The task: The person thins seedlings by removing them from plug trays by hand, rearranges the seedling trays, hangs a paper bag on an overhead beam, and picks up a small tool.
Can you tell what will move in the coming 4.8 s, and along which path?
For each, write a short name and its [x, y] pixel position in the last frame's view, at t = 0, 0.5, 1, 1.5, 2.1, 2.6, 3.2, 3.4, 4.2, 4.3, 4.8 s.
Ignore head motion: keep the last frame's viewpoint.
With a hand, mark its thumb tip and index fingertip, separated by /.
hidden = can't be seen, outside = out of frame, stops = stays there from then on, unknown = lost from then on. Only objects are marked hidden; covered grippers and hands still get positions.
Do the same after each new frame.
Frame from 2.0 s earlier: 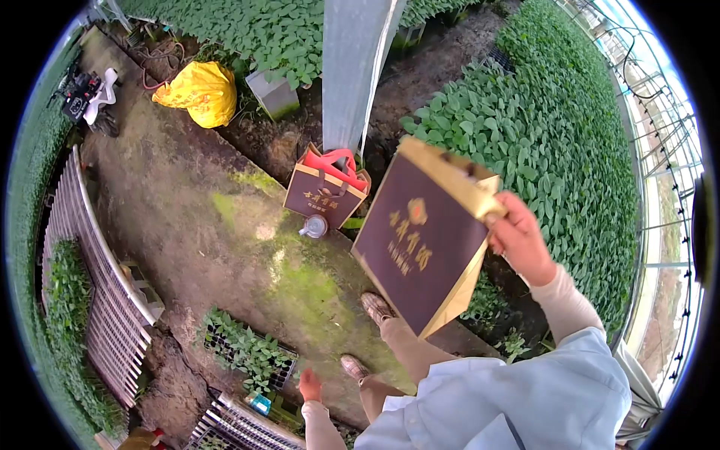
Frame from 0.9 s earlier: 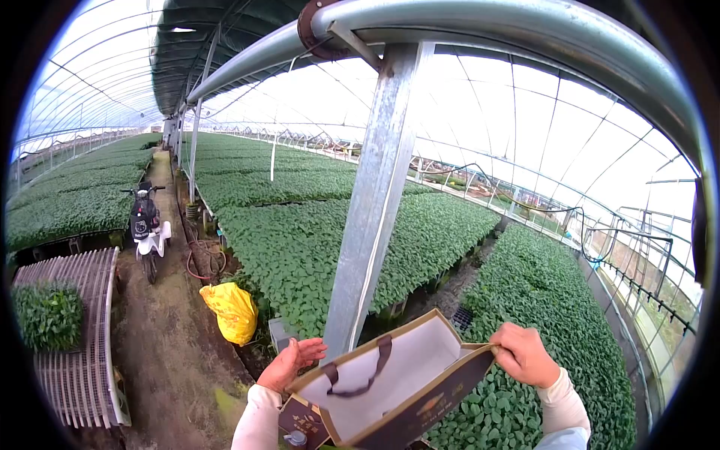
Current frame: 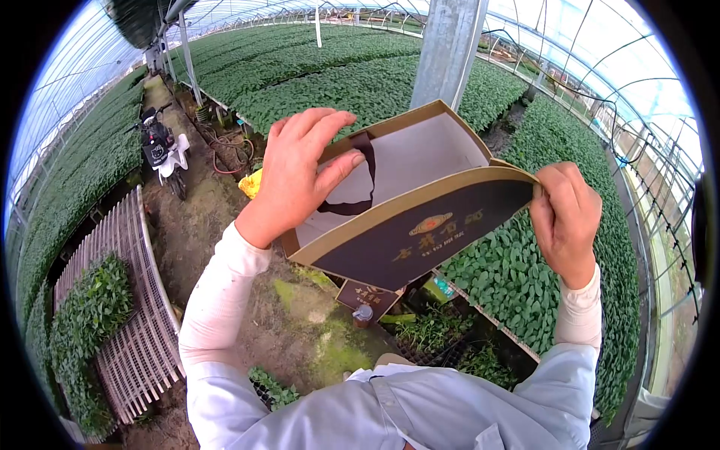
dark brown and gold paper bag with brown handles: [405, 202] [382, 194] [393, 120] [384, 86] outside outside [266, 111] [266, 111] hidden hidden hidden
black plug tray with seedlings: [270, 391] [270, 391] [270, 391] [270, 391] [270, 391] [270, 391] [270, 391] [270, 391] [270, 391] [270, 391] [251, 406]
left hand: [350, 158]/[348, 116] [337, 126]/[335, 122] outside outside [200, 150]/[201, 146] [218, 250]/[221, 248] [292, 391]/[295, 392] [328, 433]/[331, 433] [321, 439]/[325, 440] [323, 436]/[326, 437] [307, 426]/[308, 427]
right hand: [539, 191]/[540, 175] [509, 170]/[509, 155] [420, 21]/[421, 11] outside unknown

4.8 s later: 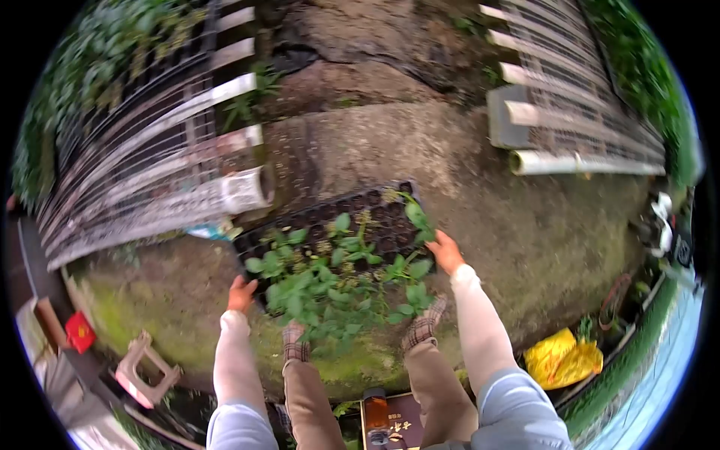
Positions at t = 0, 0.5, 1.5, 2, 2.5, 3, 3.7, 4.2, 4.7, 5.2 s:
black plug tray with seedlings: [335, 256] [408, 307] [143, 172] [138, 177] [139, 155] stops
small metal spoon-like tool with dark handle: hidden hidden [77, 227] [77, 227] [75, 226] [73, 225] [69, 267] [39, 318] [44, 343] [73, 357]
left hand: [254, 281]/[252, 277] [294, 315]/[293, 304] [85, 201]/[86, 201] [64, 218]/[66, 217] [79, 229]/[80, 235] [76, 232]/[79, 233] [71, 282]/[70, 277] [41, 326]/[41, 323] [47, 353]/[48, 354] [71, 358]/[74, 358]
right hand: [427, 242]/[428, 238] [516, 301]/[516, 300] [210, 135]/[209, 133] [223, 190]/[232, 179] [360, 365]/[358, 365] [227, 344]/[250, 327] [158, 361]/[166, 361] [40, 315]/[42, 310] [38, 333]/[39, 333] [49, 312]/[50, 313]

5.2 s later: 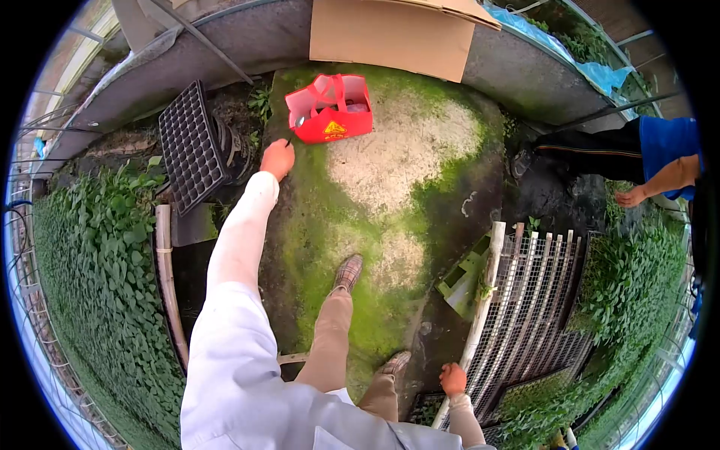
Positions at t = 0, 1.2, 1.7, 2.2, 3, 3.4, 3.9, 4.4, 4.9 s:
left hand: [291, 145]/[287, 148] [424, 404]/[431, 400] outside outside outside outside outside outside outside
right hand: [448, 365]/[444, 369] outside outside outside outside outside outside outside outside

